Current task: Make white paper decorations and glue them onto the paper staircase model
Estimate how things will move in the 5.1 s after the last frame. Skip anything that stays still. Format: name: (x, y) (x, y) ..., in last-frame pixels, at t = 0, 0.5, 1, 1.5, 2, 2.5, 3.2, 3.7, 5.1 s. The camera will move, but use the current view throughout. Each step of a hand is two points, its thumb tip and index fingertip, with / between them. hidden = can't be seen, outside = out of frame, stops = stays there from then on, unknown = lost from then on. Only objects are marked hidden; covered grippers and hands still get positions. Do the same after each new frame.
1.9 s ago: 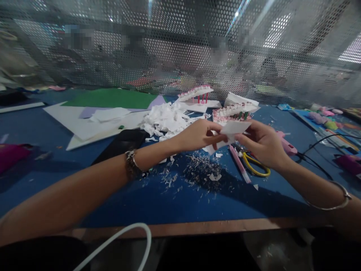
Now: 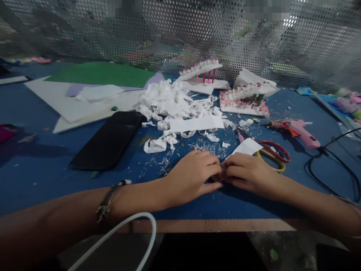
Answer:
white paper strip: (239, 153) (241, 151) (241, 152) (239, 152) (232, 134) (223, 150) (220, 156) stops
left hand: (222, 184)/(217, 179) (220, 177)/(216, 179) (214, 178)/(216, 178) (221, 179)/(219, 175) (235, 125)/(229, 124) (228, 178)/(221, 177) (221, 189)/(217, 192) (217, 184)/(217, 185) (221, 187)/(213, 188)
right hand: (228, 179)/(226, 180) (226, 179)/(224, 180) (226, 182)/(223, 181) (227, 176)/(225, 179) (236, 125)/(237, 126) (234, 169)/(237, 173) (228, 191)/(227, 192) (227, 186)/(227, 187) (229, 186)/(227, 189)

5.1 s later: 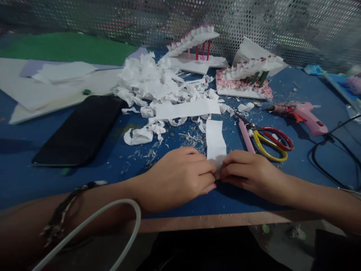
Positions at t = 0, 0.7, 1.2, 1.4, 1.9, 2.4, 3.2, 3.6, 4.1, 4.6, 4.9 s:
white paper strip: (215, 145) (216, 139) (224, 150) (224, 151) (229, 150) (230, 153) (231, 160) (231, 162) (235, 169) (231, 163) (231, 161)
left hand: (215, 182)/(207, 182) (223, 173)/(212, 168) (226, 160)/(223, 162) (225, 157)/(224, 161) (227, 161)/(224, 168) (231, 173)/(226, 171) (228, 163)/(228, 159) (228, 161)/(228, 162) (234, 171)/(236, 156) (228, 162)/(232, 143) (225, 161)/(233, 142)
right hand: (225, 179)/(222, 182) (225, 172)/(224, 171) (233, 167)/(229, 161) (233, 166)/(229, 164) (234, 165)/(229, 164) (231, 166)/(234, 166) (235, 161)/(231, 164) (234, 161)/(233, 165) (235, 165)/(235, 170) (239, 176)/(228, 170) (240, 174)/(228, 167)

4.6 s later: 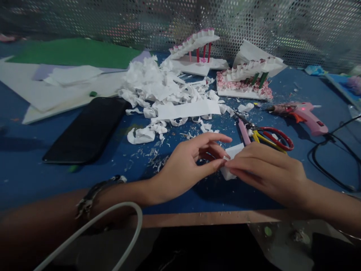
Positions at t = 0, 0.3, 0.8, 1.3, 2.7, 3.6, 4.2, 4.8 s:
white paper strip: (230, 161) (230, 160) (233, 172) (233, 168) (234, 174) (235, 171) (227, 175) (230, 174)
left hand: (227, 160)/(231, 141) (224, 159)/(232, 141) (221, 165)/(237, 146) (225, 164)/(238, 145) (229, 166)/(232, 165) (233, 174)/(238, 173) (231, 162)/(232, 163) (230, 157)/(226, 157)
right hand: (237, 174)/(227, 168) (239, 172)/(227, 165) (233, 167)/(232, 167) (232, 165)/(238, 167) (239, 174)/(242, 177) (234, 173)/(242, 175) (229, 183)/(235, 165) (232, 171)/(229, 163)

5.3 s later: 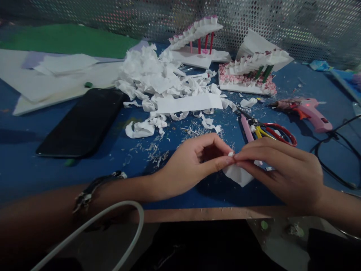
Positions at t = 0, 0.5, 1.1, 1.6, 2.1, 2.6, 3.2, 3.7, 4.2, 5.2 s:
white paper strip: (237, 171) (239, 171) (241, 181) (239, 176) (243, 187) (236, 172) (232, 169) (236, 167) (246, 173) (244, 181)
left hand: (236, 160)/(230, 157) (235, 166)/(240, 161) (237, 168)/(237, 161) (234, 162)/(241, 163) (239, 175)/(238, 176) (237, 160)/(228, 161) (237, 164)/(229, 165) (235, 169)/(234, 167) (233, 165)/(241, 164) (236, 174)/(239, 173)
right hand: (239, 162)/(234, 160) (238, 161)/(243, 162) (238, 168)/(240, 167) (236, 168)/(242, 166) (233, 180)/(245, 169) (241, 172)/(230, 165) (249, 191)/(236, 175) (238, 167)/(242, 167) (245, 166)/(245, 166) (235, 171)/(244, 171)

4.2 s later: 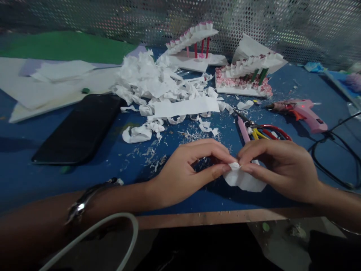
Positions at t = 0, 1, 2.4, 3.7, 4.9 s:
white paper strip: (242, 176) (241, 185) (230, 175) (231, 175) (233, 181)
left hand: (229, 169)/(237, 167) (232, 178)/(236, 176) (229, 167)/(226, 169) (229, 170)/(228, 177) (228, 177)/(226, 178)
right hand: (241, 169)/(241, 169) (232, 175)/(240, 174) (237, 178)/(230, 173) (234, 173)/(234, 171) (240, 185)/(240, 187)

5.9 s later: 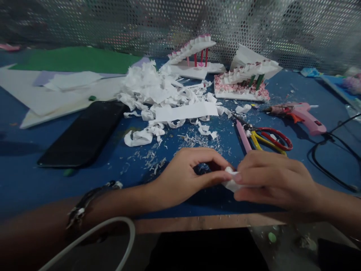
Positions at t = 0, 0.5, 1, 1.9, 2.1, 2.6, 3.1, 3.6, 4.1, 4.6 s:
white paper strip: (232, 180) (230, 175) (232, 179) (229, 179) (231, 177) (234, 174) (232, 172) (232, 175) (231, 175) (228, 175)
left hand: (233, 176)/(231, 176) (229, 170)/(229, 171) (230, 172)/(231, 175) (226, 177)/(228, 180) (227, 176)/(229, 177) (230, 181)/(235, 176) (224, 169)/(233, 165) (229, 170)/(231, 169) (231, 182)/(235, 176) (230, 169)/(229, 170)
right hand: (238, 194)/(233, 182) (250, 182)/(231, 174) (240, 181)/(235, 179) (243, 183)/(233, 179) (236, 178)/(235, 178) (236, 178)/(241, 181) (236, 174)/(238, 173) (239, 176)/(238, 181) (233, 177)/(239, 178) (240, 183)/(230, 176)

